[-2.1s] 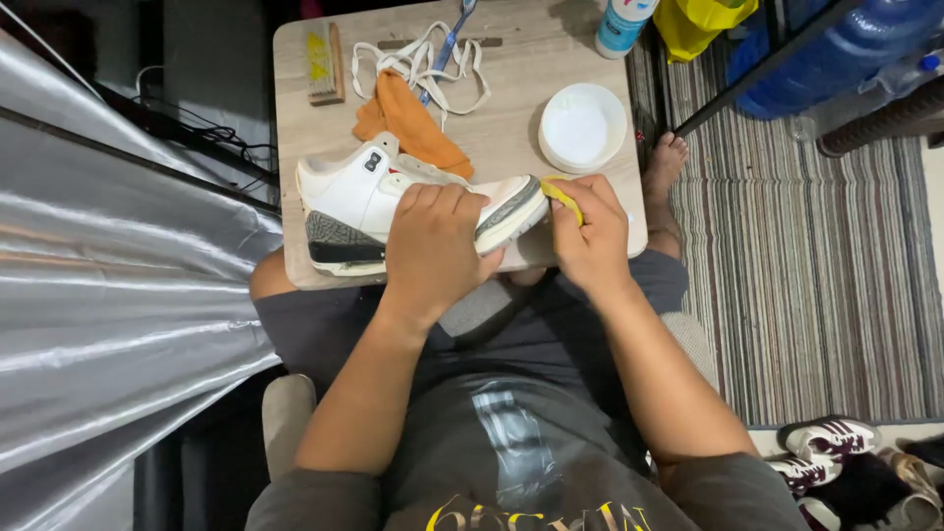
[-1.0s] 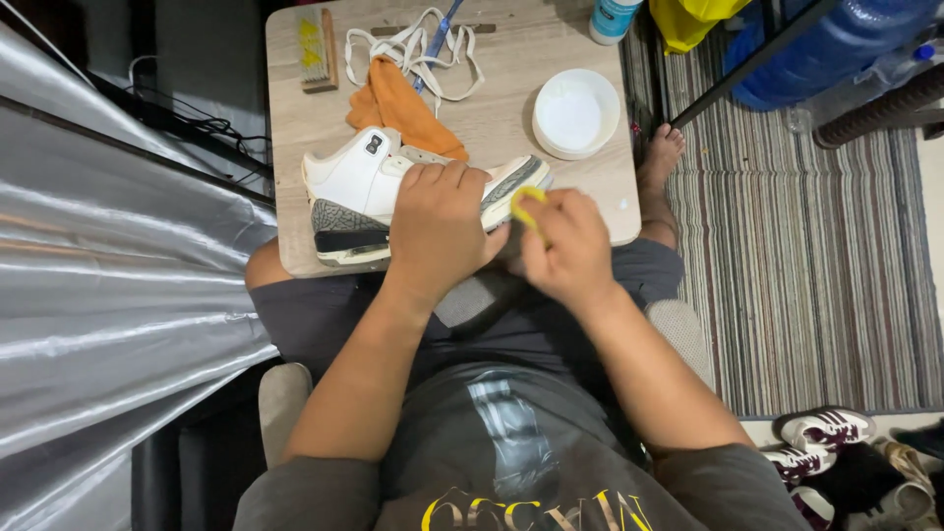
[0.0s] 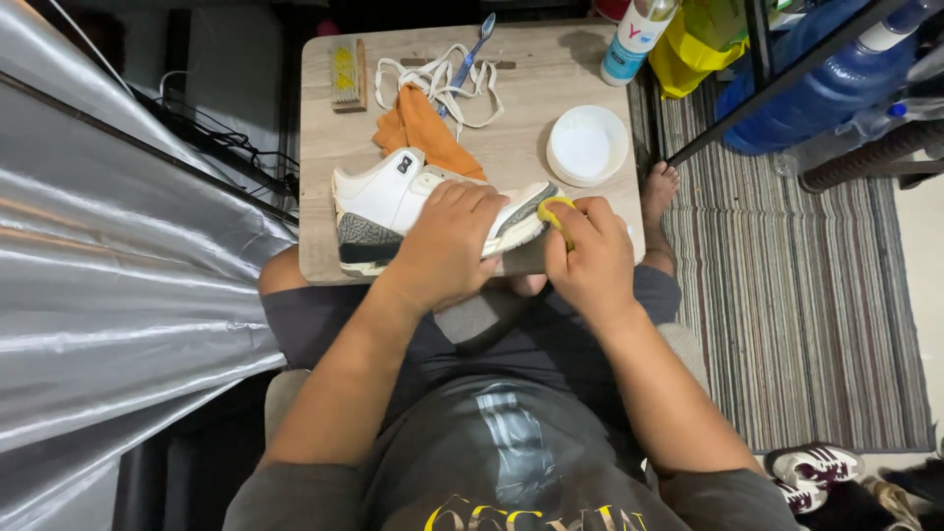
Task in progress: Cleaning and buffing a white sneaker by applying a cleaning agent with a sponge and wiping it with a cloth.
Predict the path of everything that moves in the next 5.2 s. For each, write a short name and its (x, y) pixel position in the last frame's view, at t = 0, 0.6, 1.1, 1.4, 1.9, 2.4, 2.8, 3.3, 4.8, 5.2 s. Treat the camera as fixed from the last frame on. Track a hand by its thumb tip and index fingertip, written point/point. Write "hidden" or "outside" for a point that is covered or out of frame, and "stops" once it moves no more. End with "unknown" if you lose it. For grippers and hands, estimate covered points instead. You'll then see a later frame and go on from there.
yellow sponge: (555, 211) (518, 229) (506, 244) (531, 224) (516, 241) (500, 245) (504, 236) (516, 220) (525, 224) (511, 230)
left hand: (498, 257)/(506, 204) (508, 248)/(490, 197) (503, 245)/(492, 198) (508, 244)/(492, 197) (500, 242)/(492, 197) (498, 232)/(488, 196) stops
right hand: (559, 223)/(549, 206) (520, 245)/(509, 225) (511, 259)/(495, 243) (535, 240)/(522, 221) (519, 257)/(506, 239) (503, 262)/(489, 247) (506, 255)/(497, 239) (520, 235)/(506, 221) (526, 238)/(518, 222) (515, 247)/(504, 230)

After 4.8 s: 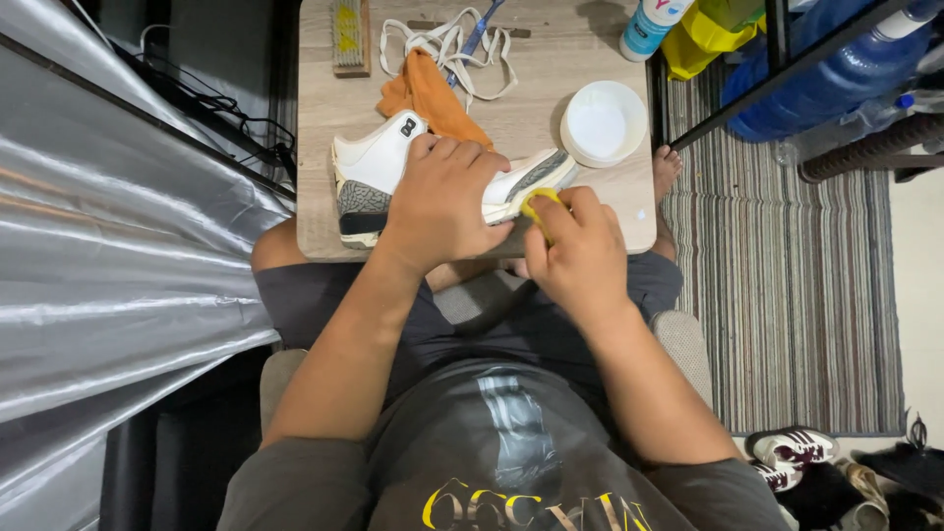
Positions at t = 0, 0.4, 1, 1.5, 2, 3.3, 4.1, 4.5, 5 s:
yellow sponge: (540, 204) (525, 209) (530, 209) (535, 205) (520, 208) (523, 193) (524, 196) (544, 189) (579, 162)
right hand: (540, 218)/(533, 201) (528, 227)/(518, 209) (529, 232)/(522, 209) (528, 227)/(517, 210) (520, 231)/(506, 220) (534, 210)/(519, 203) (536, 212)/(519, 209) (550, 202)/(535, 199) (583, 168)/(572, 168)

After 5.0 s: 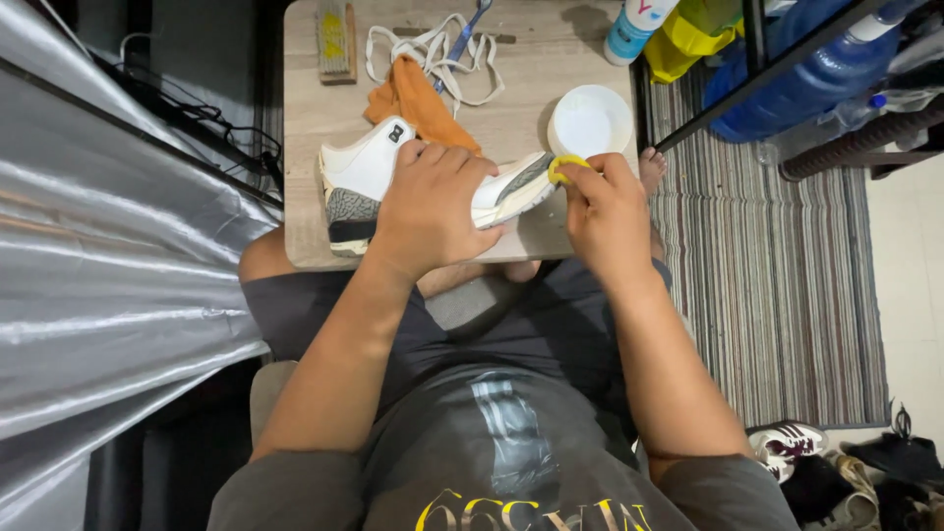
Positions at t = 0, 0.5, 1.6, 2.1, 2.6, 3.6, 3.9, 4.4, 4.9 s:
yellow sponge: (566, 167) (539, 193) (525, 188) (531, 186) (550, 180) (518, 202) (562, 171) (543, 185) (515, 207)
right hand: (570, 172)/(559, 173) (546, 206)/(528, 201) (535, 207)/(516, 199) (539, 204)/(521, 197) (554, 197)/(538, 189) (523, 226)/(505, 211) (569, 184)/(554, 175) (552, 203)/(533, 190) (524, 227)/(504, 215)

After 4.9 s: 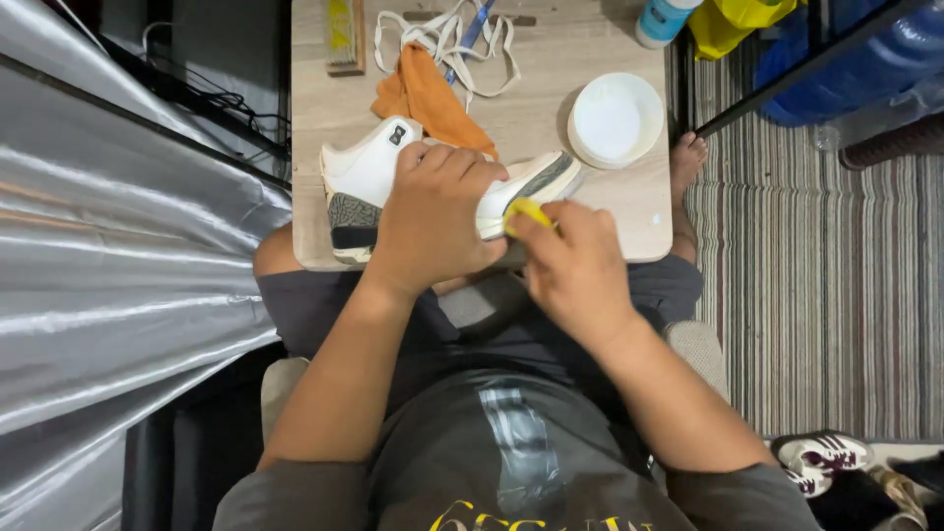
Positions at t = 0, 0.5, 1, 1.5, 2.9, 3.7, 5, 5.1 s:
yellow sponge: (525, 214) (584, 168) (566, 179) (575, 171) (569, 184) (599, 170) (533, 205) (518, 227)
right hand: (534, 236)/(512, 224) (591, 187)/(577, 177) (575, 201)/(554, 189) (586, 191)/(566, 180) (564, 197)/(561, 184) (594, 165)/(585, 162) (538, 225)/(519, 205) (523, 250)/(503, 231)

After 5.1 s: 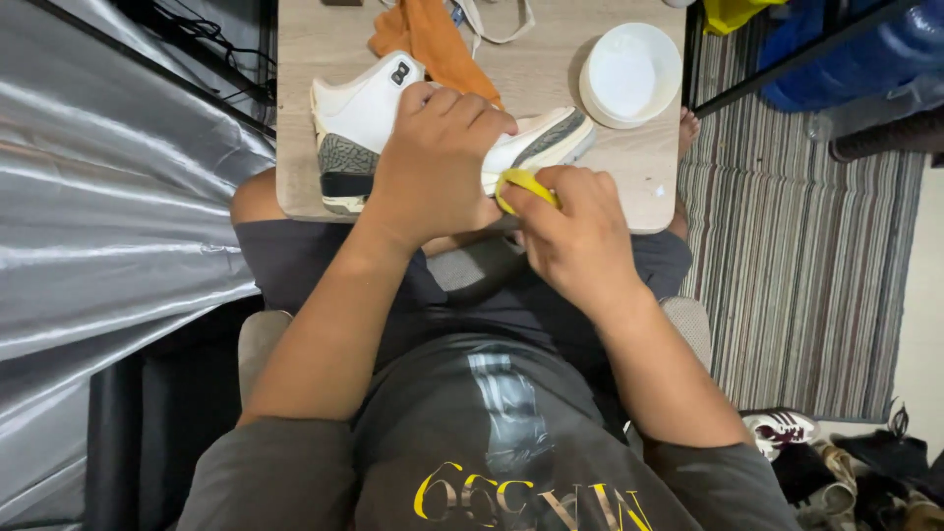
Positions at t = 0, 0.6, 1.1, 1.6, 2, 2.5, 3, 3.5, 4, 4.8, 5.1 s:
white sneaker with grey trim: (438, 139) (431, 139) (429, 139) (432, 137) (430, 137) (434, 140) (419, 156) stops
yellow sponge: (522, 187) (529, 178) (528, 183) (556, 163) (560, 154) (572, 148) (547, 187) (587, 185) (591, 189) (582, 184) (587, 170)
left hand: (505, 180)/(507, 133) (500, 180)/(503, 132) (504, 180)/(502, 133) (517, 200)/(505, 133) (515, 202)/(505, 133) (514, 198)/(505, 140) (491, 211)/(500, 164) (501, 226)/(504, 174) (498, 233)/(505, 174) (493, 228)/(501, 179) (490, 229)/(503, 175)
right hand: (525, 212)/(506, 191) (532, 196)/(513, 178) (507, 210)/(510, 191) (558, 177)/(539, 171) (569, 181)/(548, 155) (572, 164)/(561, 155) (547, 206)/(537, 189) (585, 192)/(577, 179) (593, 183)/(584, 172) (589, 197)/(571, 182) (590, 181)/(580, 171)

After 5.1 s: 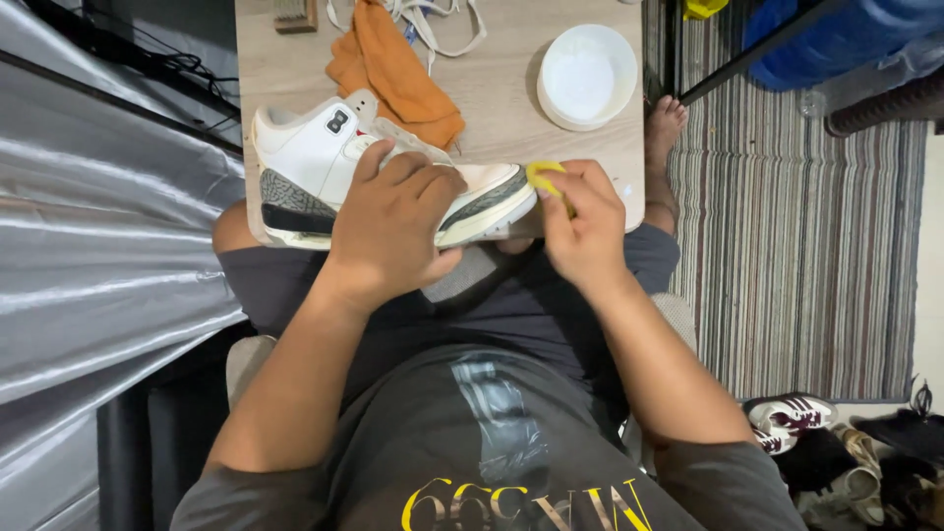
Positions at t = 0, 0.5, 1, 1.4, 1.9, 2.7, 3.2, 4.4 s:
yellow sponge: (544, 177) (544, 177) (543, 181) (546, 172) (545, 175) (551, 181) (519, 205) (483, 230)
right hand: (549, 187)/(537, 179) (554, 185)/(535, 177) (549, 190)/(533, 186) (556, 180)/(538, 174) (552, 183)/(536, 182) (555, 184)/(541, 184) (520, 226)/(511, 205) (481, 253)/(466, 232)

